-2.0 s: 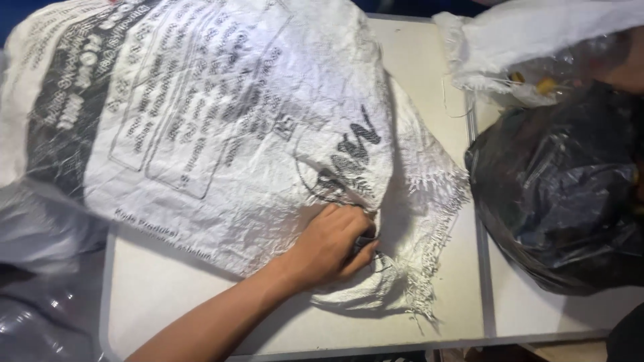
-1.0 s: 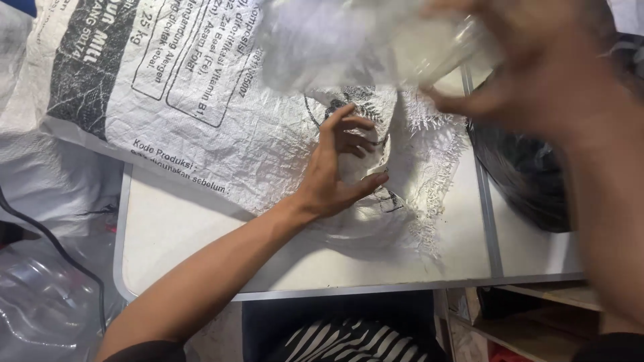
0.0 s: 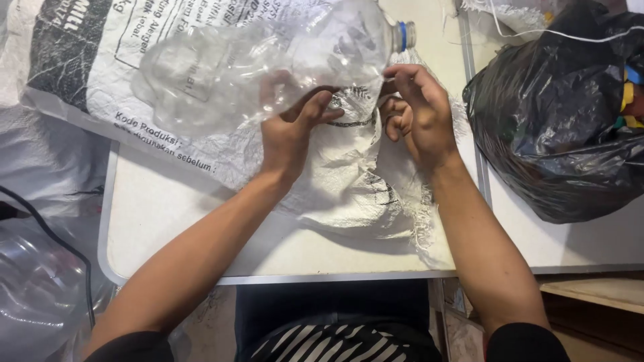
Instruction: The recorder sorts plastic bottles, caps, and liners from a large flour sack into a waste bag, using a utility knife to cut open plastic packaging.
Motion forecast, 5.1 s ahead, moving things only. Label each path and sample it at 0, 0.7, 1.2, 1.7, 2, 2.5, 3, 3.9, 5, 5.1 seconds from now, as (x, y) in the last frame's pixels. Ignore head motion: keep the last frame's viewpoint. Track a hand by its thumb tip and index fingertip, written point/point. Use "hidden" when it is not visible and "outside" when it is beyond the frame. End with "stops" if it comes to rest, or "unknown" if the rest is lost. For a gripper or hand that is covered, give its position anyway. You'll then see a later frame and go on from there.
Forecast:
printed white flour sack: (231, 96) (231, 96) (229, 78) (229, 69) (257, 58) stops
large clear plastic bottle: (272, 65) (286, 82) (387, 106) (479, 92) (434, 98) (422, 100) (421, 98) (416, 96) (397, 96) (372, 93)
green bottle cap: hidden hidden hidden hidden hidden hidden hidden hidden (572, 102) (541, 105)
black plastic bag of caps: (558, 121) (558, 121) (558, 121) (558, 121) (558, 121) (558, 121) outside (609, 132) (585, 132) (585, 132)
left hand: (323, 98)/(291, 78) (320, 107)/(316, 73) (373, 183)/(381, 159) (342, 146)/(327, 114) (349, 123)/(288, 65) (353, 134)/(329, 84) (355, 127)/(335, 87) (350, 129)/(332, 87) (328, 117)/(312, 60) (308, 108)/(288, 43)
right hand: (399, 81)/(388, 77) (426, 86)/(406, 59) (534, 82)/(509, 88) outside/(615, 89) (580, 97)/(563, 76) (600, 87)/(641, 66) (526, 202)/(514, 174) (602, 136)/(608, 122) (548, 113)/(583, 80) (516, 116)/(547, 83)

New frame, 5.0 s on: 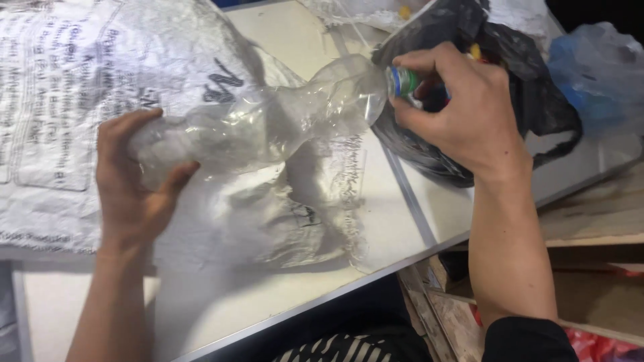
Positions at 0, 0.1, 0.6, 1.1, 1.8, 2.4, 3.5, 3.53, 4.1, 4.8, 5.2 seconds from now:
large clear plastic bottle: (262, 123) (232, 130) (158, 155) (151, 155) (147, 147) (147, 151) (147, 150) (147, 150) (145, 154) (150, 157) (173, 162)
green bottle cap: (408, 81) (380, 93) (294, 139) (289, 138) (285, 128) (289, 136) (289, 130) (288, 131) (283, 134) (298, 146) (305, 153)
left hand: (202, 166)/(154, 121) (165, 169)/(120, 114) (100, 170)/(39, 123) (97, 168)/(29, 126) (90, 154)/(32, 124) (92, 154)/(38, 127) (85, 158)/(38, 131) (85, 158)/(38, 130) (86, 158)/(41, 131) (82, 162)/(42, 130) (103, 163)/(60, 132)
right hand: (395, 96)/(405, 61) (366, 108)/(374, 73) (286, 153)/(295, 131) (284, 154)/(284, 131) (287, 146)/(282, 118) (292, 116)/(288, 127) (292, 127)/(294, 146) (291, 128)/(293, 145) (275, 145)/(288, 135) (287, 141)/(305, 160) (297, 130)/(298, 130)

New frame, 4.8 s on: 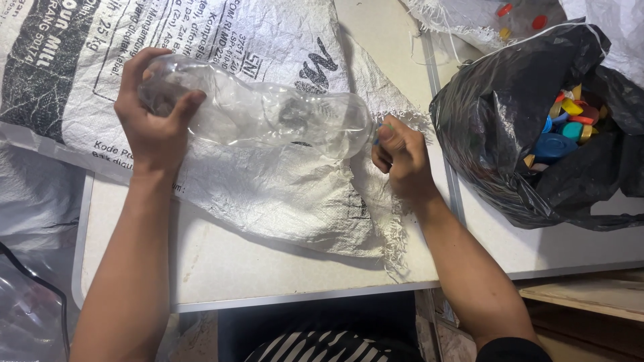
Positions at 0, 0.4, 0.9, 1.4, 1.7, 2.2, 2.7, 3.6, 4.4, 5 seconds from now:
printed white flour sack: (211, 101) (211, 101) (211, 101) (211, 101) (211, 101) (202, 101) (198, 86) (208, 94) (203, 102) (201, 105)
large clear plastic bottle: (257, 109) (274, 119) (279, 118) (292, 121) (312, 66) (364, 48) (429, 74) hidden hidden hidden
green bottle cap: (391, 137) (395, 145) (409, 138) (422, 130) (431, 126) (476, 92) (551, 93) hidden hidden hidden
left hand: (202, 95)/(172, 57) (215, 102)/(184, 64) (230, 103)/(188, 67) (254, 132)/(189, 77) (247, 104)/(154, 61) (343, 186)/(330, 164) (244, 132)/(254, 133) (325, 168)/(323, 158) (338, 163)/(328, 156) (337, 158)/(325, 152)
right hand: (384, 129)/(387, 152) (398, 121)/(392, 122) (406, 117)/(394, 110) (413, 113)/(396, 108) (437, 91)/(417, 103) (470, 90)/(465, 75) (560, 102)/(547, 76) (342, 157)/(357, 144) (347, 149)/(348, 133) (358, 149)/(355, 139)

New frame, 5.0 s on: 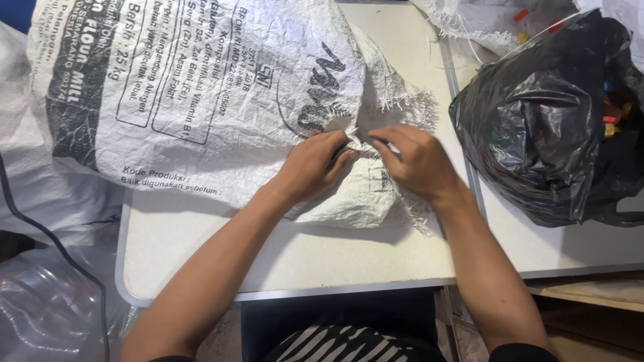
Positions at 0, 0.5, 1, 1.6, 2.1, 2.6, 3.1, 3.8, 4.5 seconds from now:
printed white flour sack: (221, 106) (215, 91) (231, 73) (230, 56) (234, 63) (235, 70) (230, 72) stops
small frosted plastic bottle: hidden hidden hidden hidden hidden (503, 13) outside (342, 91) (336, 112)
yellow bottle cap: hidden hidden hidden hidden hidden (528, 2) outside (408, 81) (396, 114)
plain white sack of bottles: (508, 22) (508, 22) outside outside stops
left hand: (354, 155)/(342, 149) (358, 154)/(345, 150) (357, 148)/(344, 143) (356, 134)/(343, 132) (357, 136)/(344, 134) (357, 137)/(344, 137) (361, 140)/(348, 120) (348, 131)/(276, 60) (327, 114)/(295, 96)
right hand: (375, 145)/(372, 135) (488, 69)/(497, 40) (554, 3)/outside (556, 40)/(573, 10) (545, 58)/(546, 41) (557, 43)/(573, 17) (473, 23)/outside (414, 72)/(404, 70) (398, 93)/(392, 108)

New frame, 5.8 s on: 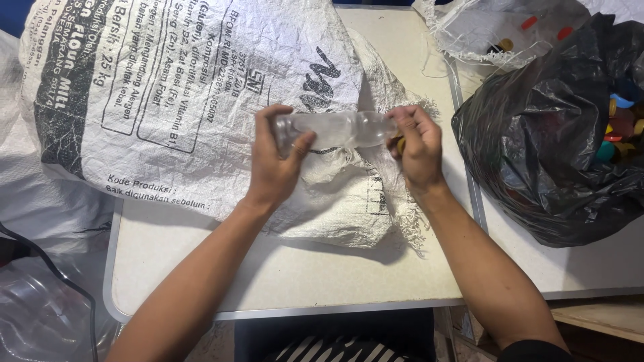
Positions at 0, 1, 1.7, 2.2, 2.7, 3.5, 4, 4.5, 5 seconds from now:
printed white flour sack: (211, 106) (201, 109) (199, 113) (209, 119) (216, 113) (241, 104) (250, 90) (243, 85) (251, 75)
small frosted plastic bottle: (334, 131) (409, 129) hidden hidden hidden hidden hidden hidden hidden
yellow bottle cap: (399, 146) (444, 130) hidden hidden (488, 171) (627, 118) hidden hidden hidden
left hand: (313, 137)/(291, 112) (291, 140)/(293, 140) (325, 166)/(319, 165) (341, 172)/(329, 166) (346, 170)/(334, 165) (347, 169)/(337, 163) (345, 170)/(335, 163) (331, 171)/(324, 163) (320, 172)/(314, 165)
right hand: (396, 113)/(387, 122) (463, 93)/(447, 108) (351, 166)/(350, 158) (364, 166)/(355, 158) (470, 183)/(468, 176) (637, 118)/outside (607, 29)/(616, 15) (553, 43)/(564, 28) (546, 64)/(555, 48)

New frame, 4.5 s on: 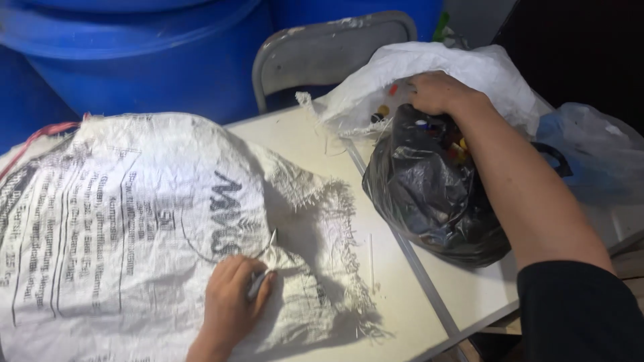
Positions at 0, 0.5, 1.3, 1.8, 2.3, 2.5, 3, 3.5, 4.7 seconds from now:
printed white flour sack: (151, 241) (161, 225) (160, 229) (150, 242) (124, 272) (105, 284) stops
small clear bottle with red cap: hidden hidden hidden (395, 95) (347, 108) (288, 164) (242, 225) (268, 229) (256, 243)
left hand: (270, 275)/(261, 271) (264, 277)/(255, 274) (266, 274)/(256, 270) (272, 272)/(262, 269) (286, 278)/(268, 257) (286, 290)/(257, 247) (244, 263)/(224, 249) (249, 264)/(218, 237) (262, 271)/(237, 240)
right hand: (409, 97)/(412, 84) (415, 111)/(417, 96) (429, 114)/(426, 109) (419, 100)/(408, 86) (345, 134)/(339, 111) (289, 203)/(287, 188) (275, 215)/(269, 192) (315, 189)/(307, 186) (299, 213)/(302, 227)

